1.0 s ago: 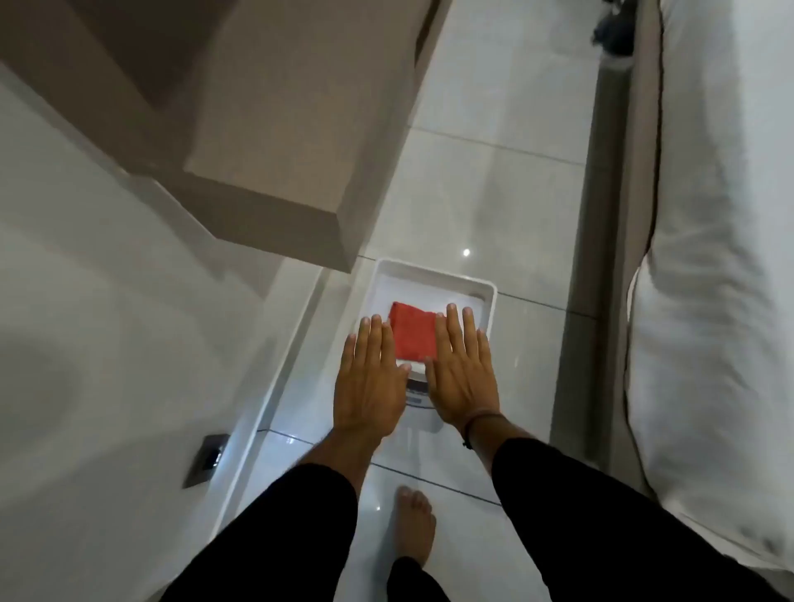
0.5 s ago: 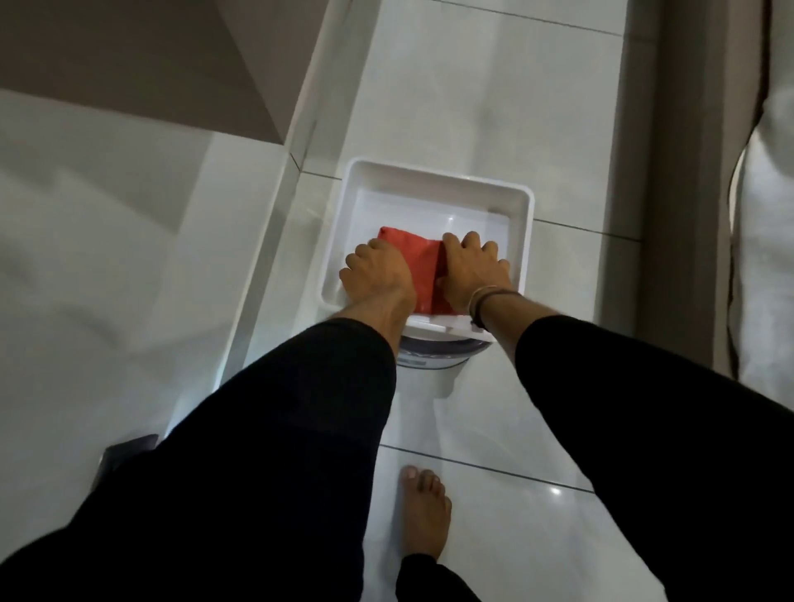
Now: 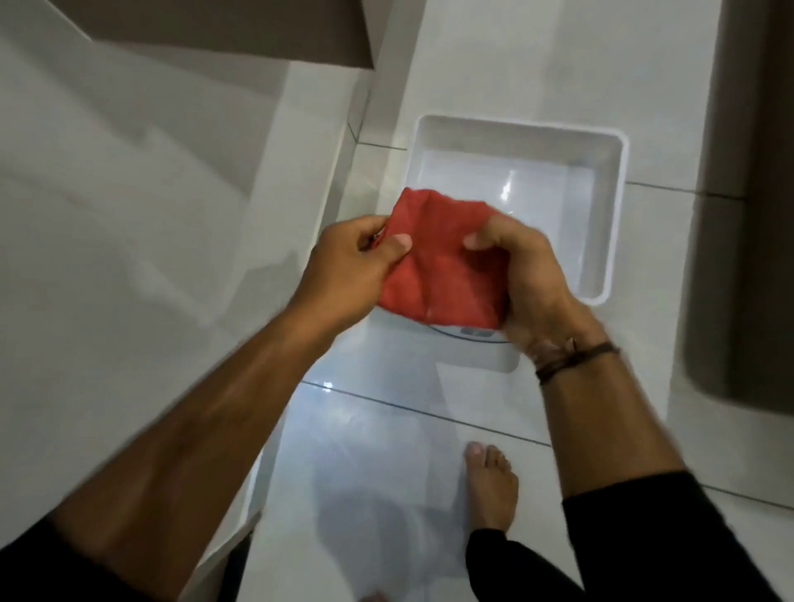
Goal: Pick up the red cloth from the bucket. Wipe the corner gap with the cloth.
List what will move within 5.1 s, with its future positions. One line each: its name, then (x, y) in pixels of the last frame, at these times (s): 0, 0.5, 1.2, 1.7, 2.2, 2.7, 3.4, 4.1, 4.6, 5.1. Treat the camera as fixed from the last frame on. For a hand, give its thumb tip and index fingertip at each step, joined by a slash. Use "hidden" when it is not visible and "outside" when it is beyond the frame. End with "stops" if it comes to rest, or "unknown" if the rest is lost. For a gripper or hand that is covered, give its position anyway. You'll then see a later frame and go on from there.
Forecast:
red cloth: (443, 259) (336, 394) (310, 344) (305, 359) (302, 369) (301, 372) (292, 411) (290, 399) (284, 444) (276, 474)
left hand: (405, 236)/(415, 227) (280, 363)/(273, 321) (269, 382)/(278, 342) stops
right hand: (459, 252)/(439, 239) (343, 389)/(349, 366) (293, 366)/(309, 335) (291, 383)/(294, 359) (289, 381)/(283, 369) (291, 383)/(282, 378) (276, 433)/(284, 396) (279, 428)/(283, 392) (272, 476)/(277, 433) (268, 499)/(274, 452)

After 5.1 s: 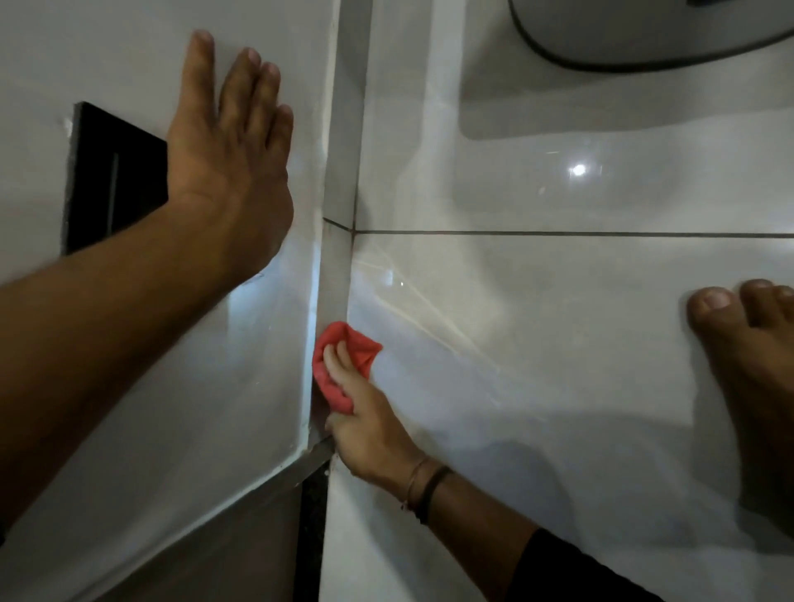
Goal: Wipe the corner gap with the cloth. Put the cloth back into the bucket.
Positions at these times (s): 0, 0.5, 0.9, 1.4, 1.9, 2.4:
red cloth: (344, 364) (347, 336) (347, 292) (347, 237) (347, 172) (417, 73)

